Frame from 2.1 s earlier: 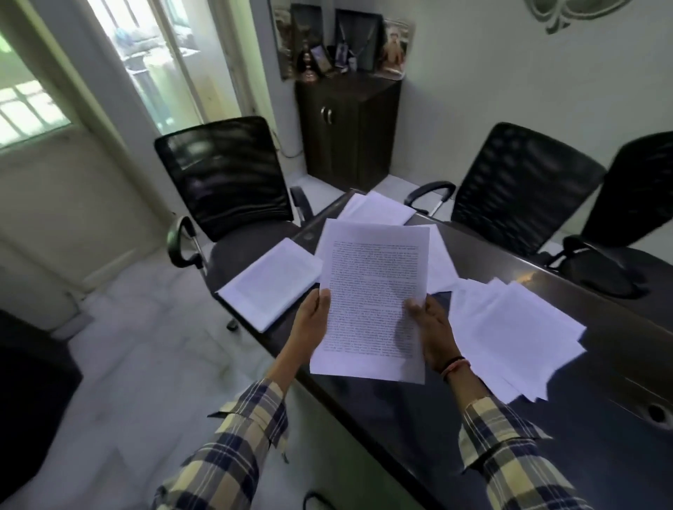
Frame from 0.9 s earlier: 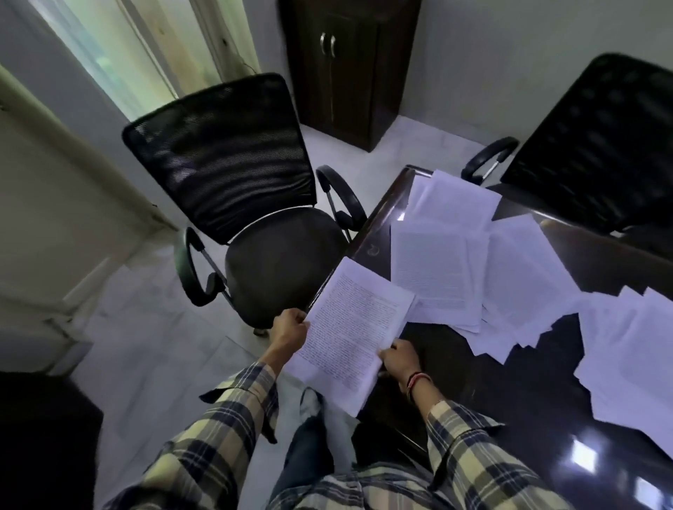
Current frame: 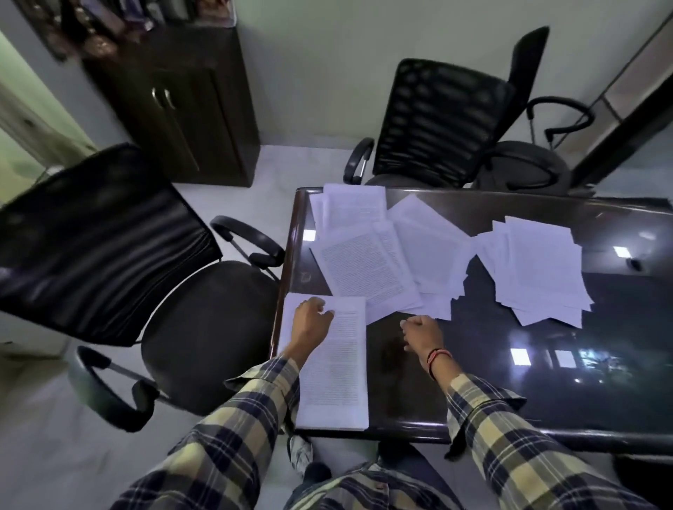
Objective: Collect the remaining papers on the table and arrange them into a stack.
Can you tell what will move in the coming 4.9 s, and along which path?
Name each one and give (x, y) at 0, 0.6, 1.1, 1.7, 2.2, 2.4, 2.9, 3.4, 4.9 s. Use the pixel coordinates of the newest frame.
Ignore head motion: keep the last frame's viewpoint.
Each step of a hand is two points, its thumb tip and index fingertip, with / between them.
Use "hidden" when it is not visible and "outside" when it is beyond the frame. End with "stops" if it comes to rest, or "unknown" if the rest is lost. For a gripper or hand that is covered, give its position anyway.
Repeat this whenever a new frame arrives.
squared stack of printed papers: (329, 363) (310, 359) stops
large bunch of printed papers: (394, 263) (382, 268) (375, 281) (383, 305) (416, 338) (418, 348) (415, 351) (419, 352) (427, 344)
left hand: (331, 311)/(321, 304) (420, 291)/(411, 293) (379, 257)/(357, 262) (388, 264)/(350, 267) (430, 299)/(386, 288) (429, 309)/(390, 305) (425, 317)/(399, 310) (432, 337)/(411, 334) (440, 328)/(418, 335)
right hand: (404, 323)/(405, 326) (470, 291)/(470, 294) (457, 247)/(459, 247) (438, 238)/(448, 235) (472, 283)/(474, 282) (487, 305)/(485, 307) (502, 329)/(506, 334) (510, 324)/(515, 317) (485, 317)/(487, 315)

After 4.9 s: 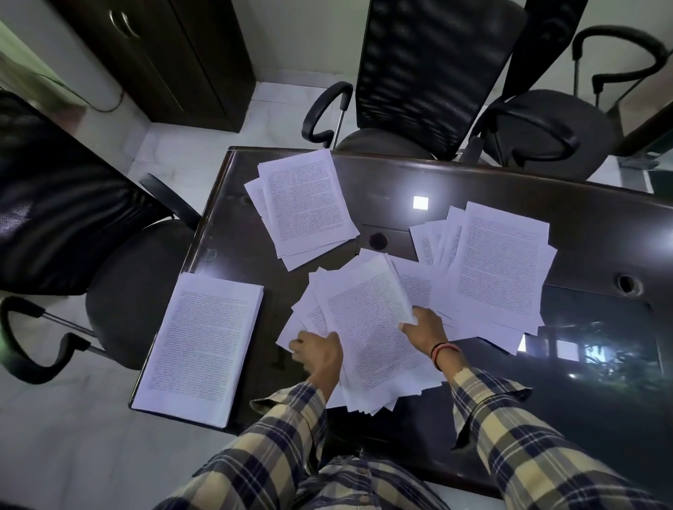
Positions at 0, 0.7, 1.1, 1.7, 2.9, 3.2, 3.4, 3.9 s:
large bunch of printed papers: (365, 331) (384, 332) (373, 313) (359, 332) (371, 244) (373, 240) (370, 243) (375, 255)
left hand: (331, 334)/(309, 337) (328, 318)/(304, 311) (328, 334)/(316, 339) (325, 343)/(299, 337) (341, 238)/(339, 231) (328, 196)/(323, 234) (329, 208)/(331, 223) (338, 269)/(334, 268)
right hand: (397, 325)/(405, 322) (433, 333)/(448, 336) (399, 312)/(421, 307) (384, 307)/(386, 291) (392, 252)/(397, 239) (424, 206)/(416, 227) (423, 213)/(417, 240) (406, 242)/(404, 231)

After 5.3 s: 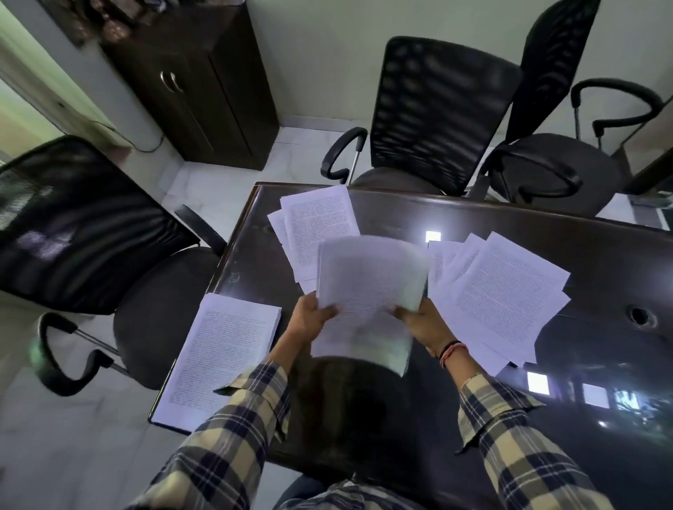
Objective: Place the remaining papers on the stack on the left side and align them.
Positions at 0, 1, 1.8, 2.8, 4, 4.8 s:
large bunch of printed papers: (368, 302) (219, 364) (229, 365) (219, 363) stops
left hand: (341, 305)/(336, 304) (176, 349)/(178, 348) (192, 339)/(195, 342) (188, 338)/(191, 342) (192, 339)/(195, 340) (254, 383)/(234, 338)
right hand: (386, 304)/(385, 301) (254, 371)/(254, 376) (256, 351)/(262, 356) (255, 367)/(252, 377) (260, 381)/(249, 381) (257, 382)/(256, 379)

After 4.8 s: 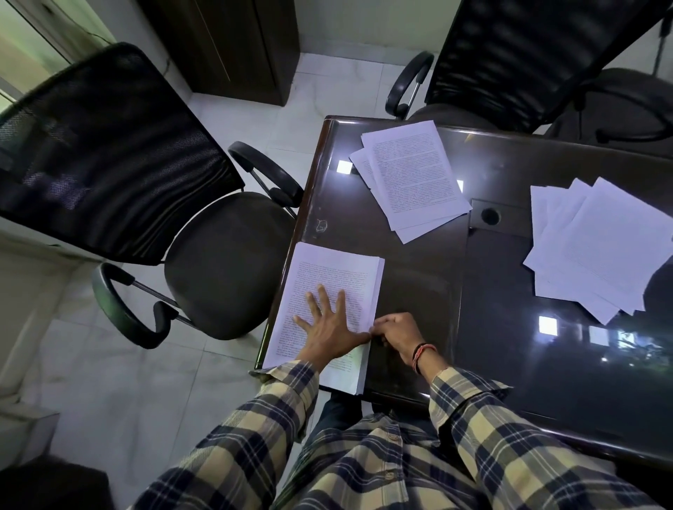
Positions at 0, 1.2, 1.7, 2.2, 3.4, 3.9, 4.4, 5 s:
large bunch of printed papers: (326, 315) (326, 315) (306, 331) hidden hidden hidden hidden hidden
single printed sheet: (370, 328) (460, 284) (358, 306) (331, 316) (330, 317) stops
left hand: (376, 334)/(340, 289) (377, 323)/(339, 289) (321, 277)/(319, 278) (295, 284)/(288, 278) (304, 282)/(293, 271) unknown
right hand: (372, 332)/(371, 330) (495, 301)/(492, 305) (376, 307)/(382, 315) (366, 315)/(372, 337) (350, 322)/(364, 328) (343, 249)/(351, 244) (340, 264)/(347, 254) (413, 234)/(418, 226)

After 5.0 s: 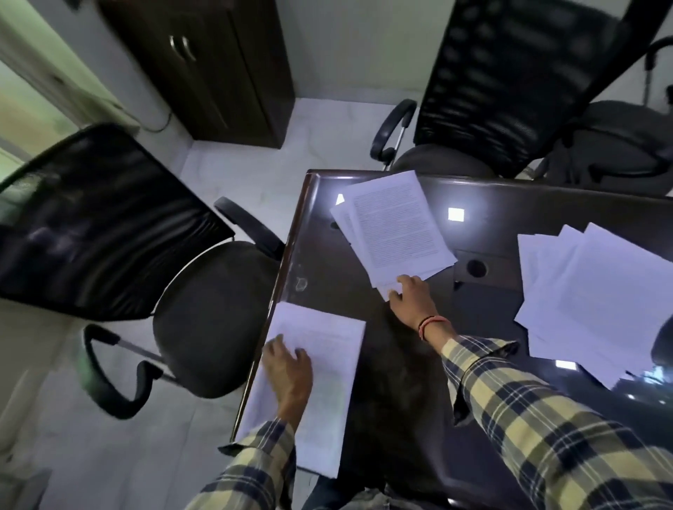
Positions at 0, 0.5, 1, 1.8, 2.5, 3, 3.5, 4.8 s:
small bunch of printed papers: (393, 231) (393, 230) (426, 267) (620, 293) (591, 312) (601, 319) (651, 267) (650, 312)
fanned pile of printed papers: (597, 300) (597, 300) (597, 300) (596, 316) (587, 317) (603, 321) (670, 273) outside
single printed sheet: (308, 384) (280, 367) stops
left hand: (299, 354)/(283, 342) (377, 250)/(364, 254) (403, 290)/(399, 284) (549, 291)/(533, 273) (557, 331)/(530, 322) (573, 315)/(537, 309) (615, 284)/(585, 263) (638, 253)/(616, 281)
right hand: (393, 293)/(400, 282) (425, 239)/(447, 235) (459, 291)/(461, 288) (648, 339)/(664, 344) (610, 326)/(649, 327) (619, 341)/(611, 334) (664, 309)/outside outside

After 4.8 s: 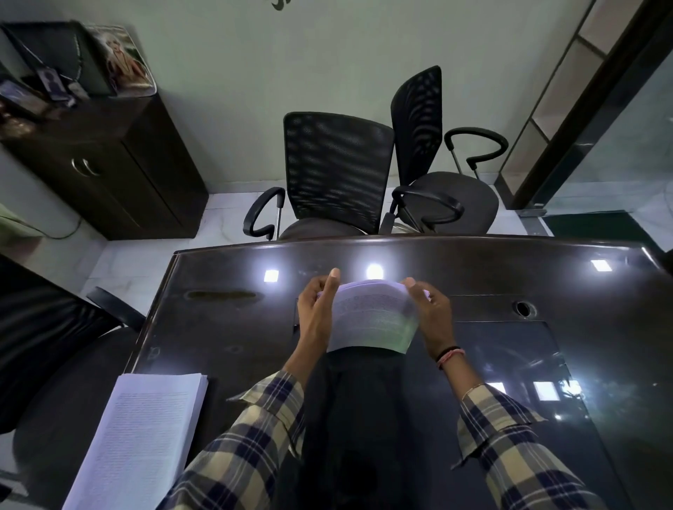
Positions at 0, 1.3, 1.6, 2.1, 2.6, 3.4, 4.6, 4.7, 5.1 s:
small bunch of printed papers: (373, 315) (371, 336) (375, 341) (359, 317) (327, 345) (201, 420) (138, 457) (138, 456) (135, 448)
fanned pile of printed papers: (373, 315) (371, 336) (375, 341) (358, 317) (321, 350) (185, 431) (108, 458) (109, 457) (104, 450)
left hand: (338, 273)/(338, 296) (324, 328)/(322, 330) (343, 334)/(328, 335) (333, 327)/(329, 334) (295, 335)/(304, 332) (160, 402)/(150, 421) (109, 437)/(106, 433) (110, 437)/(106, 432) (117, 437)/(109, 435)
right hand: (408, 281)/(399, 290) (394, 320)/(393, 331) (398, 315)/(396, 324) (393, 326)/(402, 323) (355, 342)/(349, 331) (243, 413)/(230, 415) (146, 449)/(162, 447) (152, 447)/(164, 444) (144, 435)/(152, 417)

